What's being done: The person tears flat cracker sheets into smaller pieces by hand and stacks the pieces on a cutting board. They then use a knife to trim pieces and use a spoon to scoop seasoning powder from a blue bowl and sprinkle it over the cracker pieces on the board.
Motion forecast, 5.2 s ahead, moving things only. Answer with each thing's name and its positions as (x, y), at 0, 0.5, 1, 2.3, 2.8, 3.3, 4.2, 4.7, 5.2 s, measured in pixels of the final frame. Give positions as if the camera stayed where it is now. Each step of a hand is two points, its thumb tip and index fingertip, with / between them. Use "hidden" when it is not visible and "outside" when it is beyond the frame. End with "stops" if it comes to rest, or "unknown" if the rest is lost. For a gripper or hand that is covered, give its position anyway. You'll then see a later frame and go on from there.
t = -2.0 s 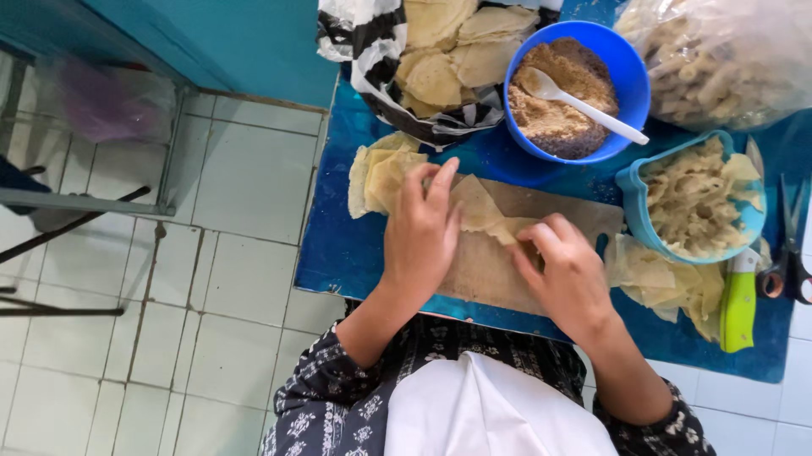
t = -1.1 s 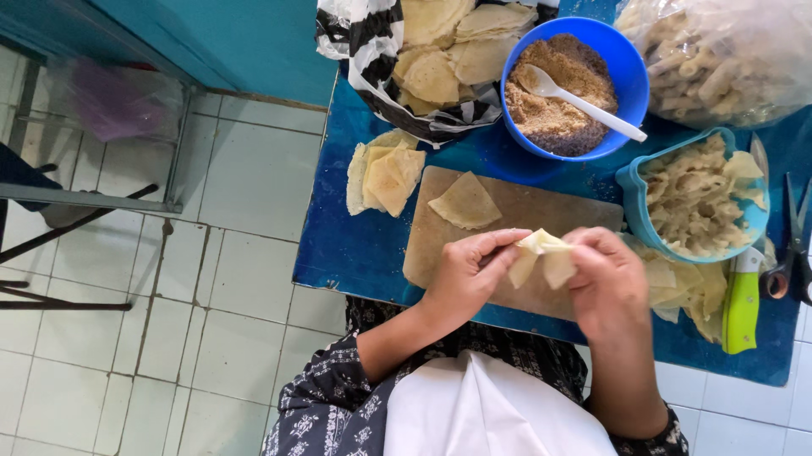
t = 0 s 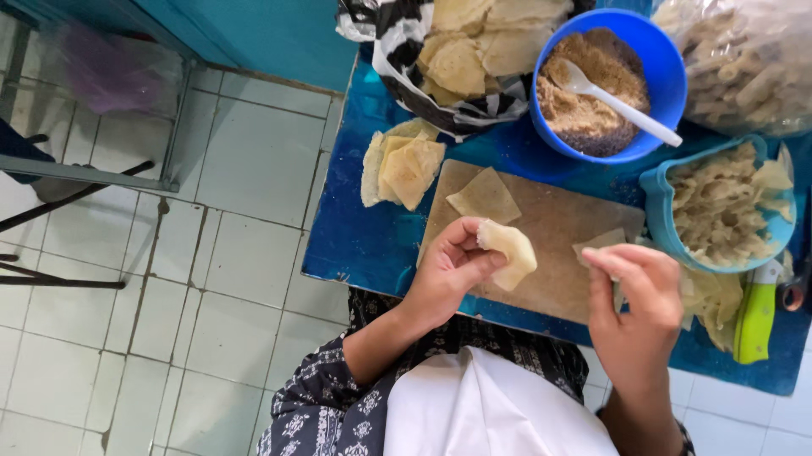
pale yellow cracker piece: (510, 253) (508, 291) (389, 244) (400, 244) (458, 238) (465, 232) (465, 232) hidden hidden
small translucent cracker piece: (600, 246) (600, 246) (600, 246) (600, 246) (600, 246) (605, 257) (489, 261) (470, 240) (466, 242)
left hand: (500, 259)/(500, 233) (490, 261)/(517, 264) (391, 207)/(403, 205) (434, 249)/(425, 228) (463, 240)/(463, 216) (459, 243)/(465, 224) (466, 264)/(461, 238) (449, 250)/(447, 240) (387, 205)/(378, 184)
right hand: (594, 264)/(586, 244) (536, 276)/(536, 258) (530, 276)/(546, 266) (487, 219)/(490, 212) (495, 239)/(502, 231) (588, 270)/(597, 268) (514, 260)/(523, 243) (497, 236)/(501, 226) (429, 164)/(432, 153)

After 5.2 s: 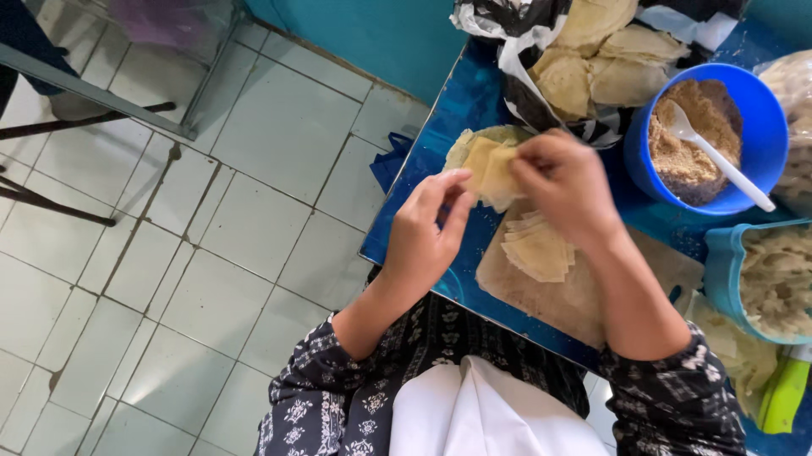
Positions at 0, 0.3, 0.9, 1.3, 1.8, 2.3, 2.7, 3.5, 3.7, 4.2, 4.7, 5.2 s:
ragged yellow cracker piece: (492, 168) (573, 201) (662, 296) (665, 303) (601, 319) (612, 359) (593, 354) (467, 224) stops
pale triangular cracker piece: hidden hidden hidden hidden (605, 262) (605, 262) (605, 262) (629, 287) (635, 294) (652, 312) (575, 324) (540, 272)
squarish pale cracker piece: hidden hidden hidden hidden (645, 287) (645, 287) (645, 287) (631, 306) (635, 306) (710, 306) stops
left hand: (469, 196)/(465, 173) (544, 219)/(546, 175) (605, 278)/(642, 262) (633, 313)/(650, 277) (570, 308)/(583, 292) (571, 336)/(581, 317) (577, 356)/(589, 330) (593, 322)/(612, 275) (631, 307)/(669, 260) (632, 286)/(637, 275) (544, 311)/(542, 288) (504, 261)/(499, 253)
right hand: (509, 165)/(513, 154) (602, 196)/(593, 183) (719, 293)/(719, 286) (697, 310)/(689, 300) (612, 322)/(609, 310) (622, 366)/(612, 351) (593, 354)/(592, 341) (661, 319)/(659, 313) (661, 299)/(659, 295) (754, 310)/(760, 310) (573, 319)/(597, 294) (542, 254)/(580, 218)

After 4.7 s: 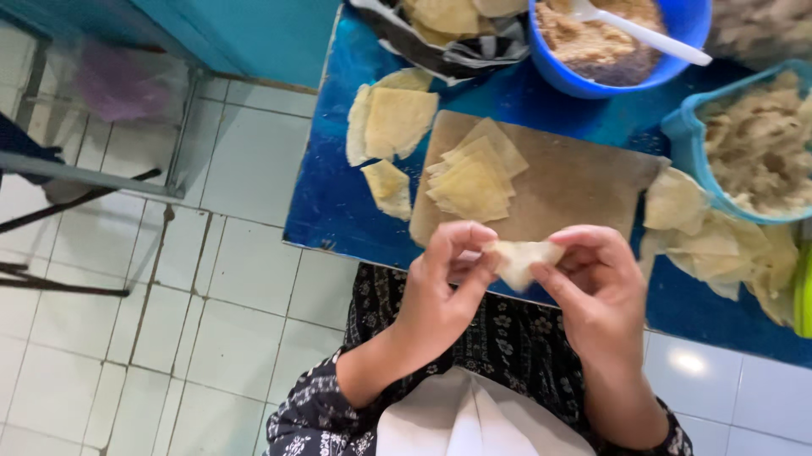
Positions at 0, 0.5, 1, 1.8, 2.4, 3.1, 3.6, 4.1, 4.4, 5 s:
pale triangular cracker piece: (521, 261) (456, 208) (456, 206) (456, 206) (456, 206) (456, 206) (456, 206) hidden hidden hidden
squarish pale cracker piece: (675, 200) (675, 200) (669, 191) (592, 256) (694, 239) (665, 209) stops
thin whitish cracker sheet: hidden hidden hidden hidden (533, 223) (601, 223) (475, 284) (457, 225) (451, 221) (451, 221)
left hand: (496, 259)/(487, 235) (440, 217)/(433, 209) (484, 242)/(480, 217) (568, 232)/(562, 193) (498, 212)/(512, 203) (540, 249)/(544, 211) (473, 277)/(480, 249) (453, 220)/(449, 179) (452, 220)/(449, 205) (537, 277)/(546, 245)
right hand: (537, 262)/(557, 229) (484, 200)/(498, 144) (655, 214)/(669, 210) (638, 249)/(634, 243) (710, 225)/(723, 217) (602, 231)/(619, 233) (494, 265)/(497, 245) (494, 240)/(511, 220) (543, 283)/(553, 260) (583, 270)/(574, 250)

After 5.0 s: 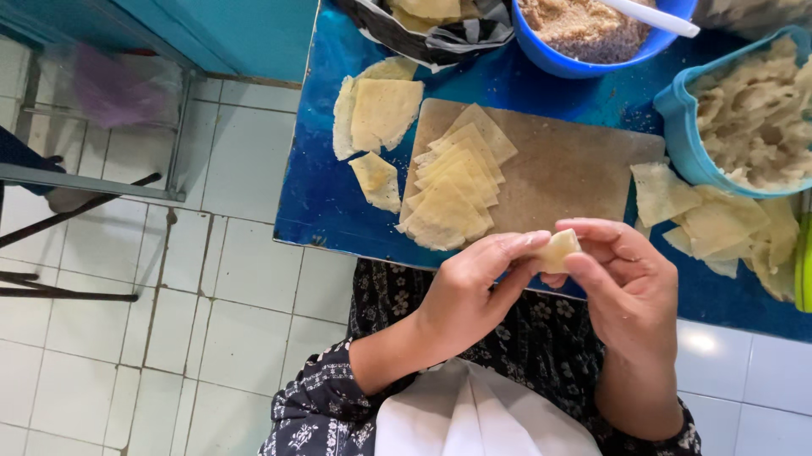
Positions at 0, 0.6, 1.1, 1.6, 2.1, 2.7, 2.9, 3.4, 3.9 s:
squarish pale cracker piece: (661, 193) (661, 193) (661, 193) (661, 193) (661, 193) (661, 193) (655, 175) (593, 214) (578, 192)
torn whitish cracker piece: (556, 251) (555, 272) (531, 280) (499, 271) (529, 276) (354, 169) (344, 181) stops
left hand: (532, 266)/(539, 233) (534, 275)/(542, 259) (510, 251)/(505, 236) (487, 258)/(504, 248) (518, 270)/(529, 256) (370, 178)/(347, 150) (473, 194)/(473, 174) (566, 218)/(572, 205) (565, 218)/(568, 205)
right hand: (580, 256)/(570, 236) (594, 255)/(579, 262) (580, 264)/(570, 272) (522, 311)/(519, 299) (566, 282)/(564, 270) (648, 212)/(665, 198) (648, 204)/(654, 197) (605, 220)/(608, 196) (597, 214)/(589, 202)

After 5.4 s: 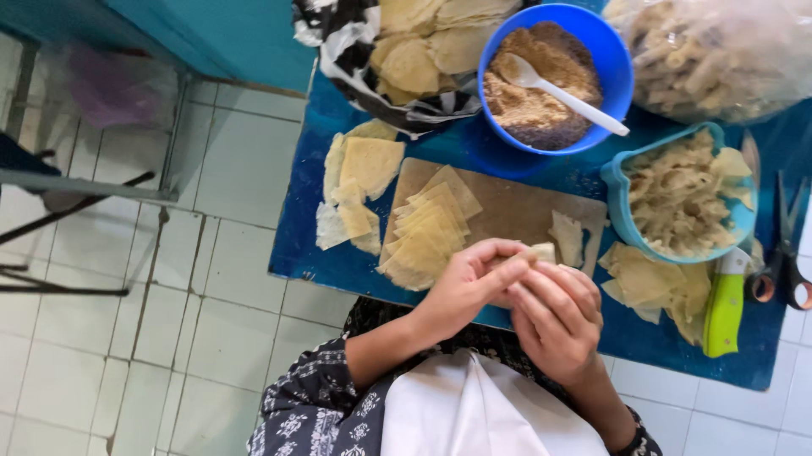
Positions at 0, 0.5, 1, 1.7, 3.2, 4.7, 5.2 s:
squarish pale cracker piece: (538, 255) (438, 300) (412, 272) (405, 270) stops
left hand: (514, 263)/(530, 255) (432, 304)/(434, 295) (413, 278)/(404, 265) (382, 266)/(369, 254) (408, 285)/(409, 276) stops
right hand: (521, 292)/(523, 284) (470, 301)/(470, 296) (451, 271)/(451, 263) (654, 262)/(684, 251) (522, 261)/(473, 237) (485, 276)/(446, 263) (517, 267)/(450, 234)

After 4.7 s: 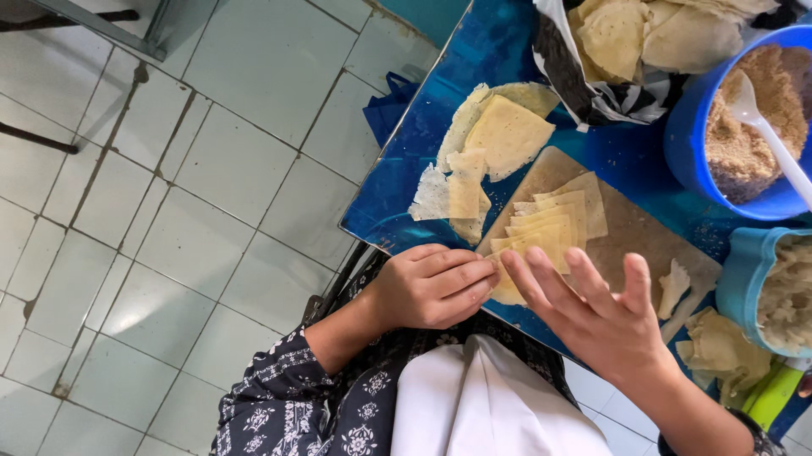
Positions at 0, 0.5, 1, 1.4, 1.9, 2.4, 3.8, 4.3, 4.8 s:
left hand: (483, 284)/(494, 276) (482, 285)/(497, 276) (482, 285)/(494, 278) (484, 284)/(496, 275) (485, 284)/(497, 275) (484, 282)/(496, 274) (475, 239)/(480, 232) (527, 195)/(526, 183) (528, 196)/(525, 179)
right hand: (551, 290)/(517, 264) (589, 293)/(544, 241) (591, 278)/(547, 246) (600, 262)/(562, 224) (584, 279)/(561, 240) (598, 275)/(578, 241) (592, 250)/(535, 186) (593, 246)/(550, 185) (602, 234)/(566, 176)

